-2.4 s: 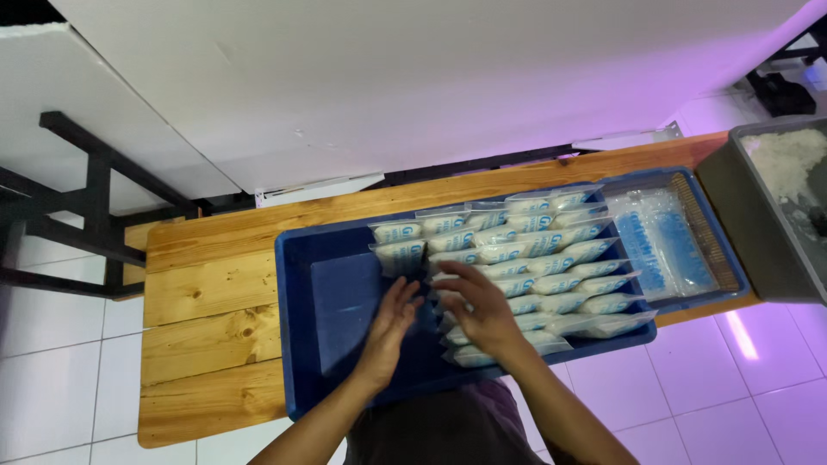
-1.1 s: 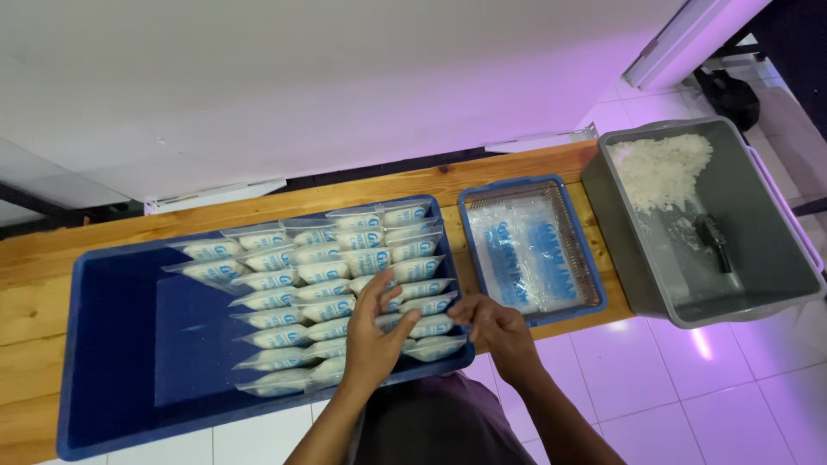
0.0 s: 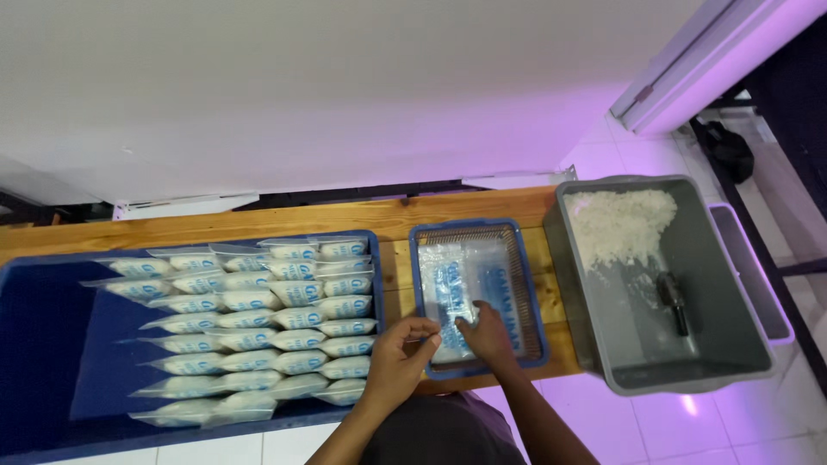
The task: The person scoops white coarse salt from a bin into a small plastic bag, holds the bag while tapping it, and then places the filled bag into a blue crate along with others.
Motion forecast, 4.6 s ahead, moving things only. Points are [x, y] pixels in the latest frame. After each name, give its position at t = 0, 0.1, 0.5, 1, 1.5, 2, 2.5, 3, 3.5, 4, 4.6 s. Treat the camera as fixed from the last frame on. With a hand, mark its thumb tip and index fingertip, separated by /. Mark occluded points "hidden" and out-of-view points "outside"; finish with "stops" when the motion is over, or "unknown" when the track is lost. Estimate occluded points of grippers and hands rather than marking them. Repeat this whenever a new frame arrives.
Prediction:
clear plastic bag with blue print: [448, 300] [448, 300] [448, 299] [449, 304] [478, 314] [549, 318] [607, 310] [657, 312] [758, 307] [746, 310] [654, 317]
small dark metal scoop: [673, 298] [673, 298] [673, 298] [673, 298] [673, 298] [673, 298] [673, 298] [673, 298] [673, 298] [673, 298] [666, 278]
left hand: [439, 344]/[439, 336] [445, 340]/[445, 331] [460, 339]/[457, 330] [450, 358]/[449, 350] [490, 336]/[456, 301] [571, 319]/[510, 280] [637, 340]/[576, 276] [668, 353]/[644, 277] [759, 341]/[742, 275] [749, 347]/[721, 288] [669, 350]/[638, 296]
right hand: [451, 322]/[473, 301] [454, 323]/[474, 301] [455, 325]/[466, 301] [447, 315]/[445, 308] [499, 333]/[492, 322] [574, 356]/[583, 352] [620, 322]/[615, 315] [680, 317]/[677, 305] [771, 313]/[763, 297] [760, 315]/[745, 306] [688, 299]/[681, 302]

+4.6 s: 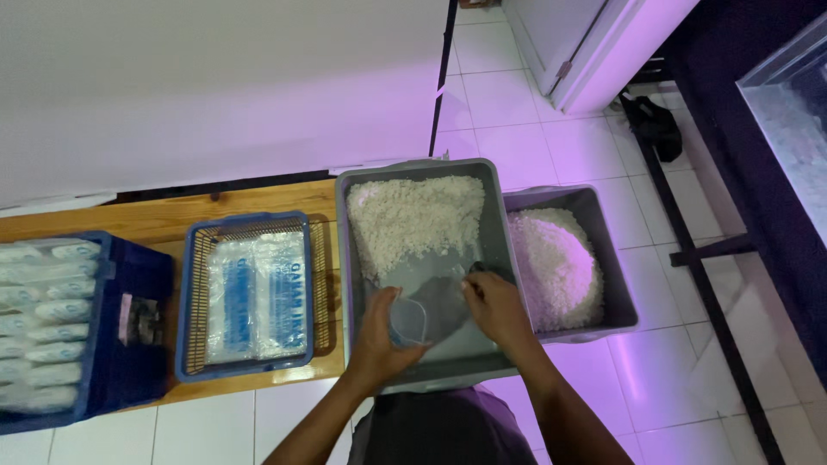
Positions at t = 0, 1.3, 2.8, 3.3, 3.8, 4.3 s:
clear plastic bag with blue print: [408, 320] [376, 329] [398, 308] [400, 300] stops
small dark metal scoop: [477, 274] [380, 293] [412, 293] [449, 275] [404, 263] [424, 246]
left hand: [430, 355]/[401, 298] [408, 352]/[376, 305] [420, 334]/[393, 281] stops
right hand: [464, 298]/[465, 302] [374, 322]/[383, 333] [425, 303]/[438, 296] [466, 296]/[472, 289] [415, 264]/[417, 276] [439, 265]/[443, 259]

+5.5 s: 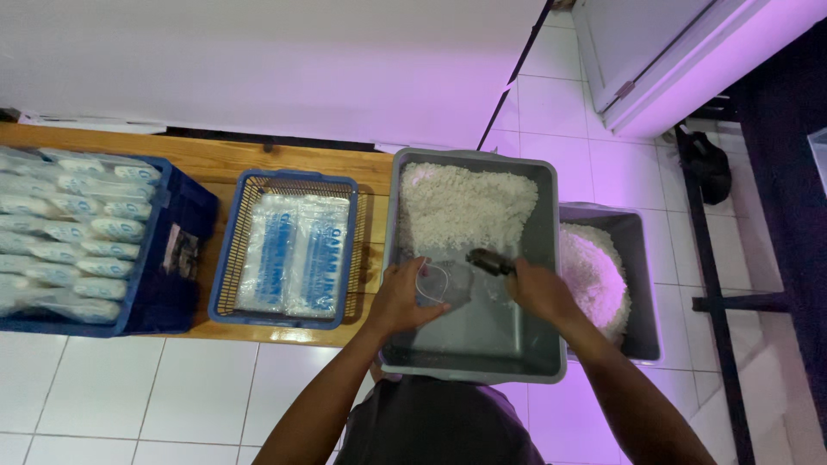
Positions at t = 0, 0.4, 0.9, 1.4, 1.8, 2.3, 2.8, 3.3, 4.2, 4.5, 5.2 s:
small dark metal scoop: [490, 262] [492, 253] [486, 231] [491, 256] [446, 274] [502, 266] [493, 232] [497, 235] [447, 274] [451, 272] [472, 260]
right hand: [508, 286]/[516, 280] [499, 281]/[508, 279] [496, 256]/[501, 255] [520, 272]/[514, 258] [471, 283]/[477, 282] [515, 294]/[526, 284] [503, 252]/[506, 247] [508, 257]/[511, 255] [462, 286]/[483, 286] [470, 286]/[483, 280] [474, 276]/[476, 288]

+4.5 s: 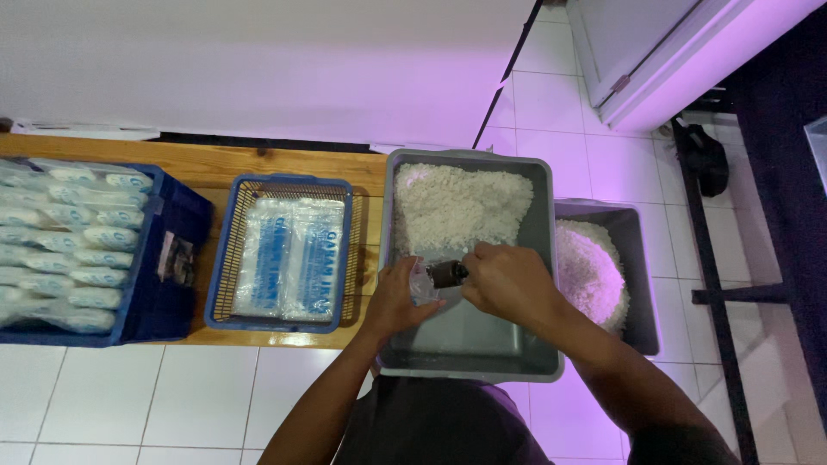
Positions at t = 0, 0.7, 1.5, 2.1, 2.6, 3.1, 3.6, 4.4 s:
small dark metal scoop: [447, 273] [469, 259] [487, 234] [439, 274] [494, 263] [469, 226] [489, 228] [443, 274]
right hand: [466, 287]/[479, 281] [472, 276]/[474, 287] [506, 257]/[507, 249] [468, 283]/[475, 280] [504, 285]/[518, 281] [477, 244]/[486, 248] [505, 252]/[511, 251] [463, 285]/[480, 283]

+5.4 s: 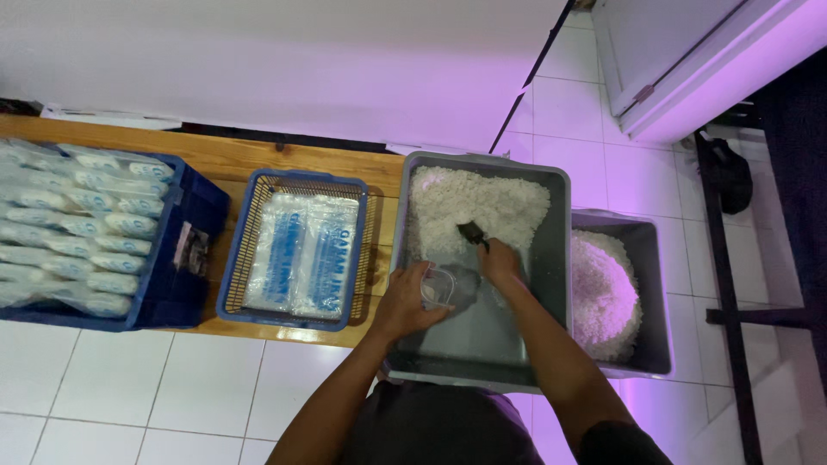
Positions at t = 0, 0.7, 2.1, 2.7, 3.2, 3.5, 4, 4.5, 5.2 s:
small dark metal scoop: [473, 234] [494, 261] [459, 234] [493, 238] [453, 281] [464, 270] [465, 274] [472, 233] [483, 270]
right hand: [477, 247]/[482, 253] [525, 278]/[527, 268] [461, 250]/[467, 259] [516, 261]/[519, 252] [470, 297]/[490, 293] [486, 288]/[500, 283] [471, 289]/[474, 300] [476, 251]/[482, 256] [510, 285]/[516, 277]

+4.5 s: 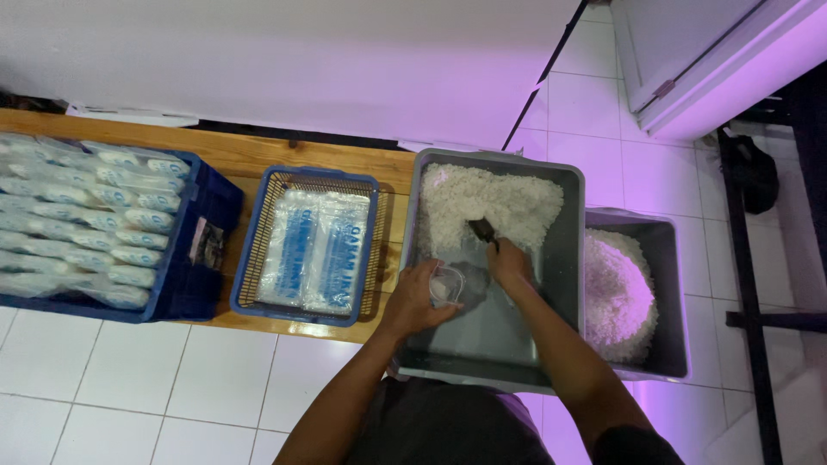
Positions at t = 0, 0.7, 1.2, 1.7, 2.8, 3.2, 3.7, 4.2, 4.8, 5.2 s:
small dark metal scoop: [483, 231] [493, 268] [473, 280] [533, 269] [513, 254] [471, 273] [496, 255] [463, 251] [479, 237] [499, 259]
right hand: [487, 250]/[493, 255] [521, 284]/[527, 276] [500, 292]/[516, 293] [532, 289]/[542, 297] [538, 273]/[534, 264] [485, 286]/[507, 284] [519, 277]/[529, 271] [467, 262]/[466, 278] [490, 253]/[494, 252] [525, 275]/[529, 266]

